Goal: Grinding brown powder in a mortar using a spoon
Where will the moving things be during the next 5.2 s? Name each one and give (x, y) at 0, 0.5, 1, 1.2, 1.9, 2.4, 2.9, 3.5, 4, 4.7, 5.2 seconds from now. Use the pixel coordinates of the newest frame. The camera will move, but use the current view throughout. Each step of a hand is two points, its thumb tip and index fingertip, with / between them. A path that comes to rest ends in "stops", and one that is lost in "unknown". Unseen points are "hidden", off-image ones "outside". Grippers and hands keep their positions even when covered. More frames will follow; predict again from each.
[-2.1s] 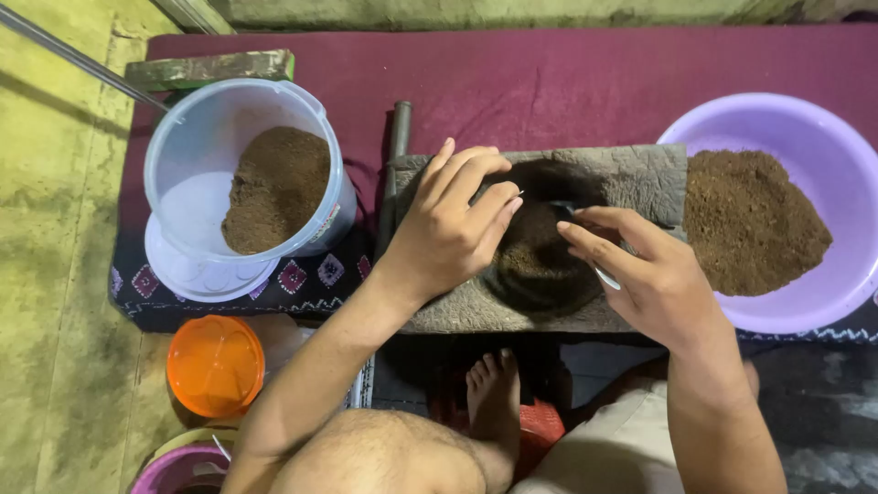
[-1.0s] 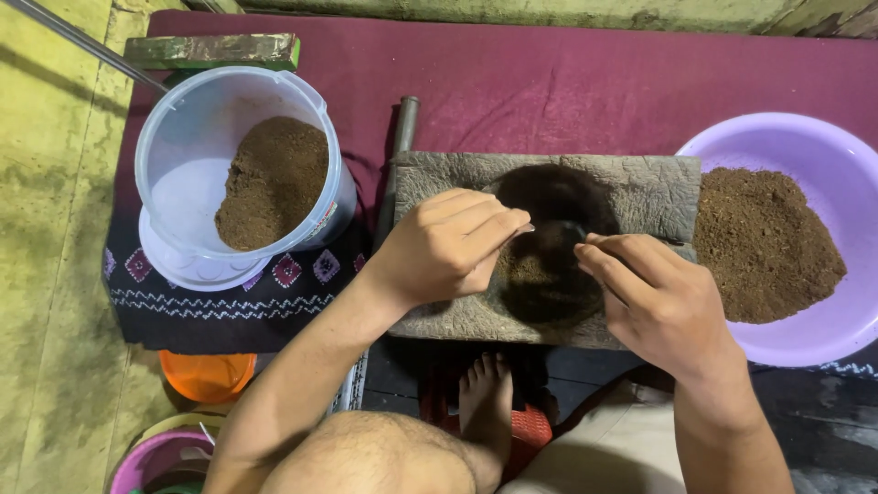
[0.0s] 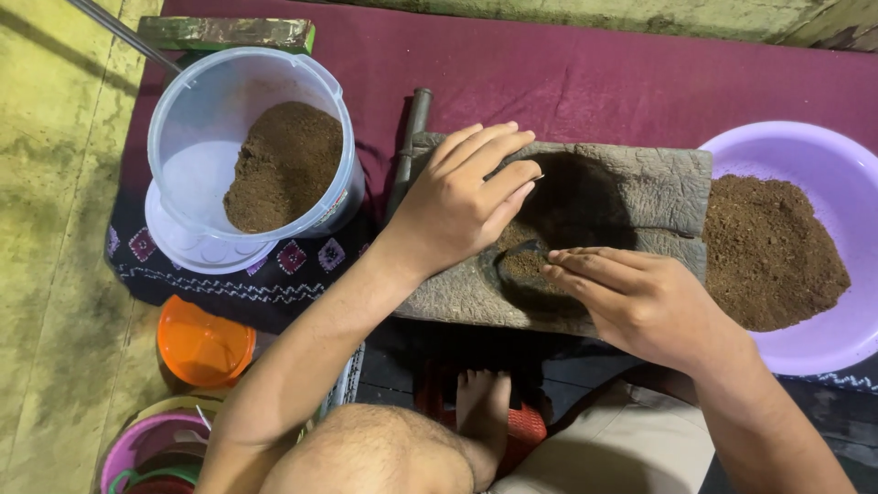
metal spoon with pale handle: (546, 252) (545, 270) (548, 268) (552, 250) (551, 244) (571, 231) (587, 227) (595, 241) (602, 240) (599, 224) (576, 244)
dark metal spoon: (536, 178) (536, 174) (534, 177) (534, 177) (526, 180) (523, 158) (528, 164) (526, 165) (526, 155) stops
left hand: (526, 187)/(537, 171) (527, 185)/(537, 170) (526, 188)/(536, 174) (525, 187)/(535, 173) (521, 186)/(526, 182) (524, 169)/(527, 163) (531, 152)/(521, 150) (533, 154)/(517, 153) (533, 149)/(519, 146) (532, 154)/(523, 141) (534, 157)/(521, 151)
right hand: (589, 299)/(556, 269) (589, 317)/(556, 283) (597, 313)/(563, 282) (595, 287)/(566, 269) (598, 286)/(562, 257) (612, 265)/(584, 246) (610, 243)/(602, 240) (614, 239)/(605, 240) (618, 237)/(613, 233) (619, 229)/(617, 223) (609, 245)/(598, 252)

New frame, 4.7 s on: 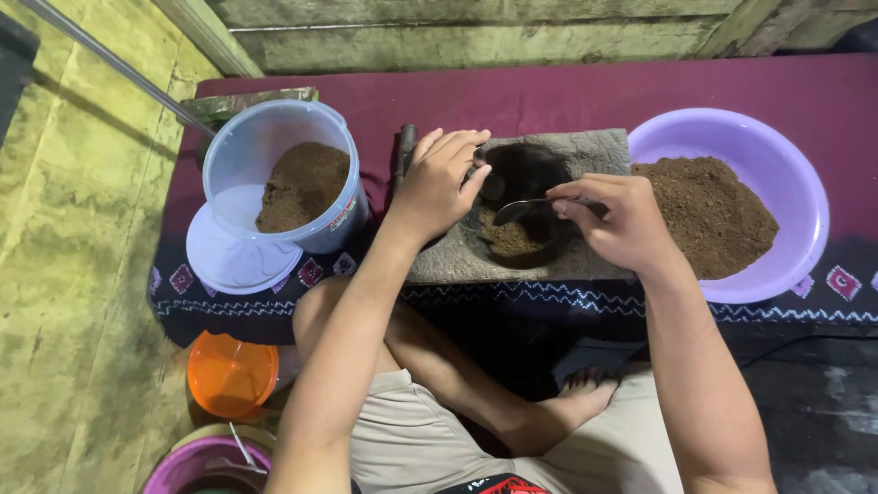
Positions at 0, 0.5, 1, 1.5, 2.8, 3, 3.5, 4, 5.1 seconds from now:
metal spoon with pale handle: (540, 202) (528, 221) (522, 225) (517, 231) (548, 196) (548, 203) (553, 207) (549, 203) (491, 253)
right hand: (556, 204)/(553, 199) (552, 218)/(545, 224) (544, 229)/(536, 235) (544, 232)/(536, 241) (564, 210)/(555, 209) (563, 210)/(559, 215) (576, 216)/(567, 221) (564, 215)/(560, 210) (510, 259)/(492, 252)

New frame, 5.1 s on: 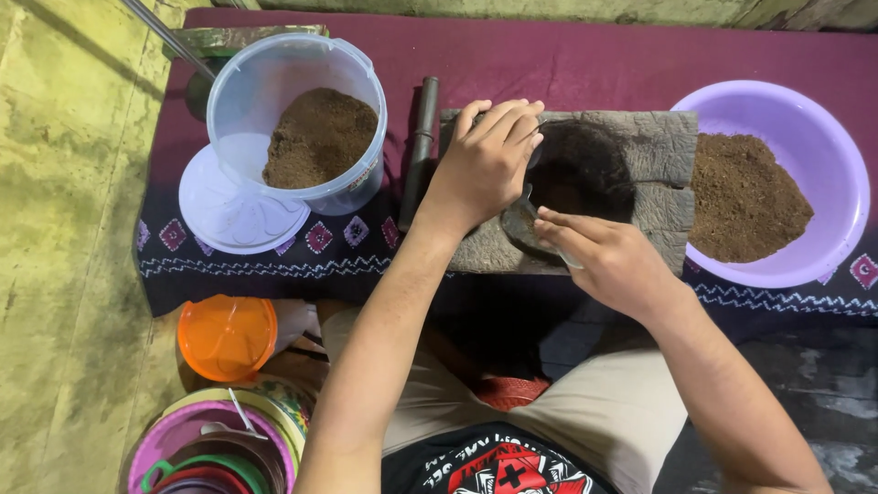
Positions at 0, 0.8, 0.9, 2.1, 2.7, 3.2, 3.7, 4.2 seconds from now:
metal spoon with pale handle: (540, 231) (550, 222) (550, 222) (593, 205) (588, 219) (588, 224) (575, 232) (577, 231)
dark metal spoon: (532, 145) (540, 140) (540, 139) hidden hidden hidden hidden (544, 133)
right hand: (562, 238)/(542, 229) (589, 243)/(554, 219) (597, 254)/(559, 229) (612, 248)/(597, 220) (614, 228)/(602, 226) (607, 227)/(599, 223) (575, 235)/(588, 242) (580, 226)/(580, 236)

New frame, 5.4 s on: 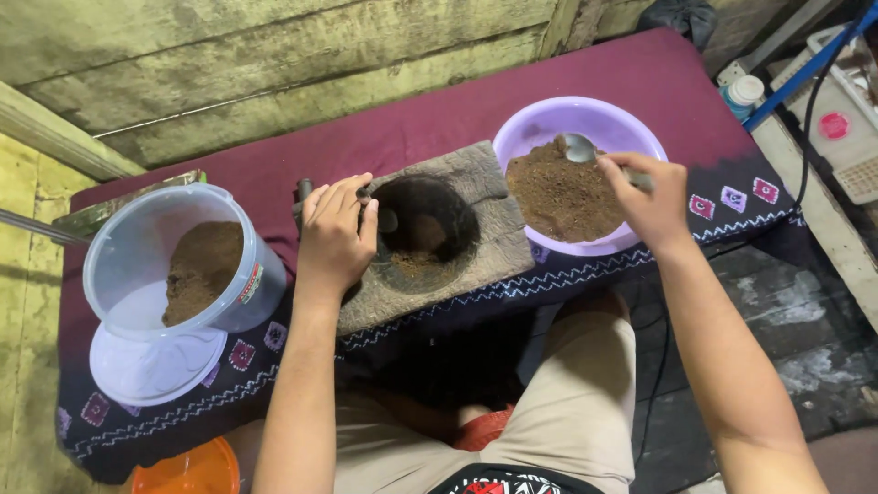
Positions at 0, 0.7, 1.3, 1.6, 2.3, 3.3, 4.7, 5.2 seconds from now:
metal spoon with pale handle: (604, 159) (559, 176) (415, 240) (419, 237) (398, 242) (415, 271) (438, 267) (438, 276)
left hand: (375, 200)/(368, 203) (367, 206)/(364, 182) (361, 211)/(358, 203) (358, 212)/(357, 200) (360, 211)/(360, 195) (365, 214)/(363, 203) stops
right hand: (601, 162)/(599, 161) (548, 199)/(549, 174) (414, 245)/(407, 241) (423, 255)/(412, 238) (412, 255)/(403, 248) (424, 282)/(419, 275) (443, 264)/(445, 264) (445, 277)/(445, 274)

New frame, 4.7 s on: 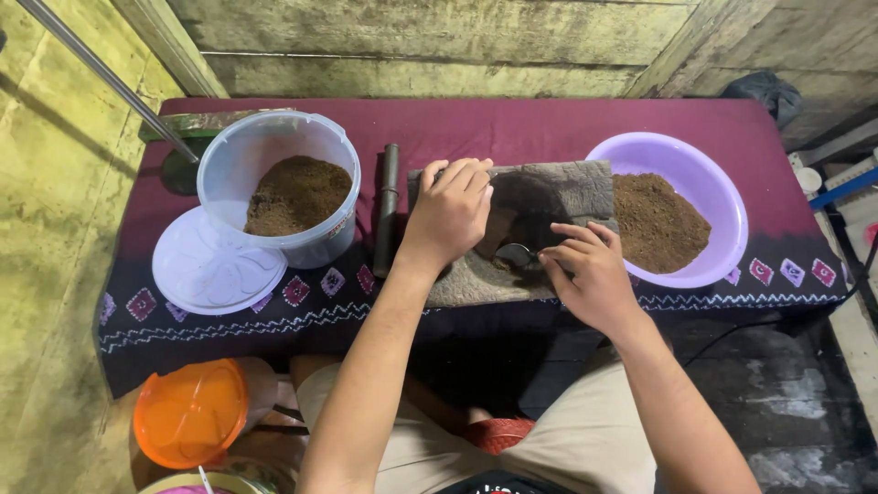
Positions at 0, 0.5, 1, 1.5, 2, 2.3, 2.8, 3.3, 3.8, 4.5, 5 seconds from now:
metal spoon with pale handle: (536, 259) (527, 269) (525, 273) (594, 256) (703, 237) (717, 223) (545, 207) (540, 231) (524, 205) (500, 264) (509, 253)
left hand: (491, 188)/(488, 183) (491, 189)/(490, 182) (496, 189)/(493, 183) (499, 189)/(494, 182) (502, 188)/(494, 188) (504, 184)/(493, 185) (495, 183)/(487, 176) (489, 184)/(486, 177) (488, 182)/(482, 175) stops
right hand: (542, 258)/(543, 259) (535, 271)/(534, 269) (532, 277)/(530, 278) (610, 256)/(593, 262) (700, 251)/(699, 241) (713, 249)/(719, 230) (548, 232)/(538, 214) (558, 257)/(543, 243) (530, 230)/(523, 213) (512, 280)/(500, 270) (519, 265)/(509, 257)

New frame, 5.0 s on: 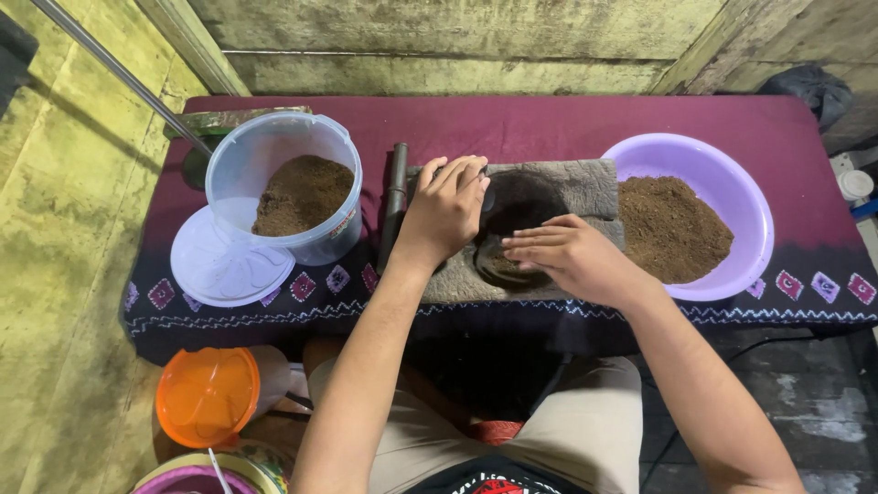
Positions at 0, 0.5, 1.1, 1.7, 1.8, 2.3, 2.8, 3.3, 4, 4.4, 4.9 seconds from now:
metal spoon with pale handle: (508, 254) (539, 249) (527, 270) (616, 227) (683, 218) (696, 213) (498, 252) (505, 251) (534, 230) (535, 218) (532, 219)
right hand: (517, 266)/(509, 257) (550, 258)/(546, 253) (537, 276)/(537, 274) (634, 226)/(620, 228) (692, 220)/(681, 212) (699, 239)/(705, 226) (516, 269)/(499, 259) (516, 269)/(508, 258) (544, 250)/(535, 240) (552, 242)/(535, 229) (546, 242)/(531, 229)

